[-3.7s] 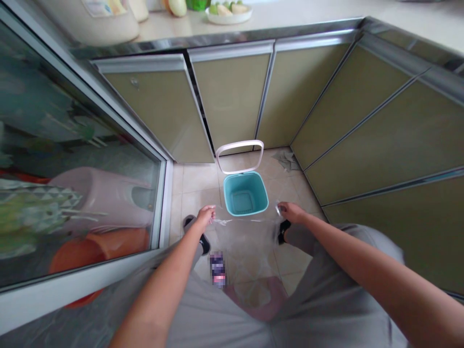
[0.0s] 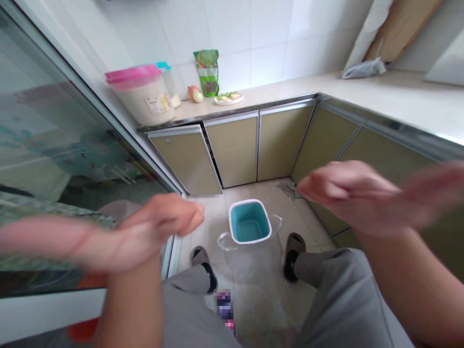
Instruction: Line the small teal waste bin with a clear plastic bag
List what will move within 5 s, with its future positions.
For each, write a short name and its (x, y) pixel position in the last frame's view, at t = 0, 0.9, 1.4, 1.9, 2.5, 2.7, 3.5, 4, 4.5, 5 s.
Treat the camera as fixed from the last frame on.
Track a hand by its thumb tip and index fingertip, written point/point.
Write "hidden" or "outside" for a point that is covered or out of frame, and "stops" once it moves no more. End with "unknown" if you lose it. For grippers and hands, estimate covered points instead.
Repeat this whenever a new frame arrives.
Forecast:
clear plastic bag: (254, 269) (254, 269) (252, 270) (250, 267) (250, 268) (250, 267) (251, 267) (250, 289) (258, 312) (269, 340)
white hinged bin rim: (249, 221) (249, 221) (248, 219) (246, 217) (236, 197) (238, 186) stops
left hand: (150, 202)/(169, 218) (217, 225)/(219, 223) (224, 240)/(224, 230) (223, 237)/(225, 234) (223, 238)/(228, 235) (224, 239)/(229, 236) (228, 239)/(227, 232) (213, 236)/(216, 233) unknown
right hand: (378, 134)/(327, 182) (265, 218)/(271, 223) (262, 237)/(258, 236) (262, 235)/(257, 230) (255, 190)/(251, 189) (255, 177)/(252, 170) (270, 218)/(275, 218) (283, 227)/(292, 235) unknown

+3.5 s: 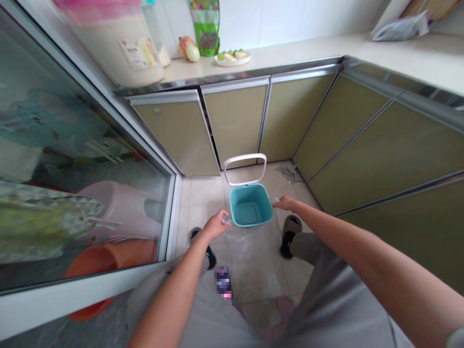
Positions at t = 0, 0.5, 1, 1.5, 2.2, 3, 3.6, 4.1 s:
clear plastic bag: (256, 254) (267, 288) (278, 315) (293, 347) hidden (281, 213) (259, 197) (260, 216)
left hand: (229, 225)/(228, 217) (216, 224)/(218, 221) unknown
right hand: (273, 203)/(277, 203) (297, 215)/(304, 223) unknown

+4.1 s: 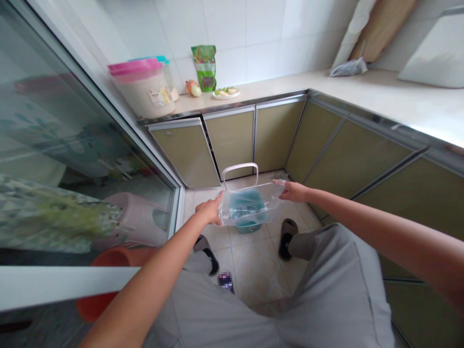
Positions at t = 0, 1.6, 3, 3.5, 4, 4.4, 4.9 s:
clear plastic bag: (249, 205) (243, 198) (248, 205) stops
left hand: (222, 226)/(222, 193) (231, 212)/(227, 198) (231, 206)/(230, 196) (227, 195)/(226, 194) (226, 195)/(226, 198) (227, 197)/(227, 198) (226, 206)/(227, 206)

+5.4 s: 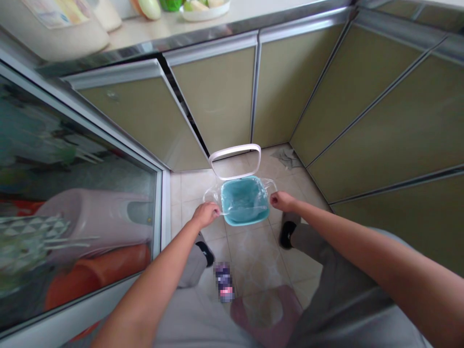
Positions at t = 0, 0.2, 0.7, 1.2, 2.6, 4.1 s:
white hinged bin rim: (236, 162) (236, 162) (236, 162) (236, 162) (236, 162) (245, 199)
left hand: (216, 214)/(219, 215) (216, 220)/(219, 222) (217, 225)/(219, 228) (216, 225)/(218, 229) (219, 181)/(218, 187) (223, 211)/(219, 194)
right hand: (275, 205)/(272, 206) (279, 211)/(275, 212) (281, 215)/(278, 216) (276, 215)/(274, 216) (265, 177)/(265, 181) (266, 190)/(264, 184)

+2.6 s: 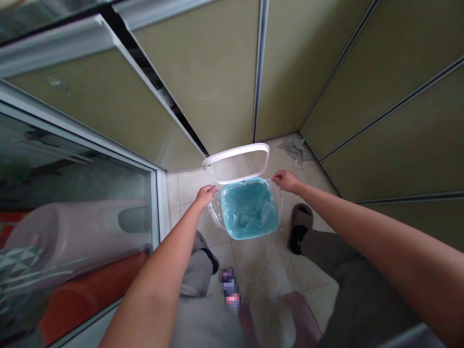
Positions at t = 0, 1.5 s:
white hinged bin rim: (237, 163) (250, 210)
left hand: (218, 185)/(218, 191) (224, 224)/(219, 201)
right hand: (272, 179)/(273, 182) (275, 197)/(272, 189)

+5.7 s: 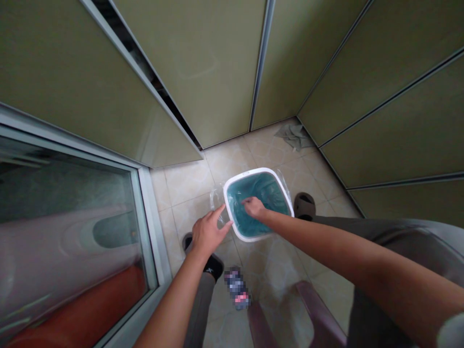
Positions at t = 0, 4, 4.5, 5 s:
left hand: (229, 221)/(224, 205) (230, 217)/(223, 200) (230, 217)/(223, 201) (241, 240)/(239, 224)

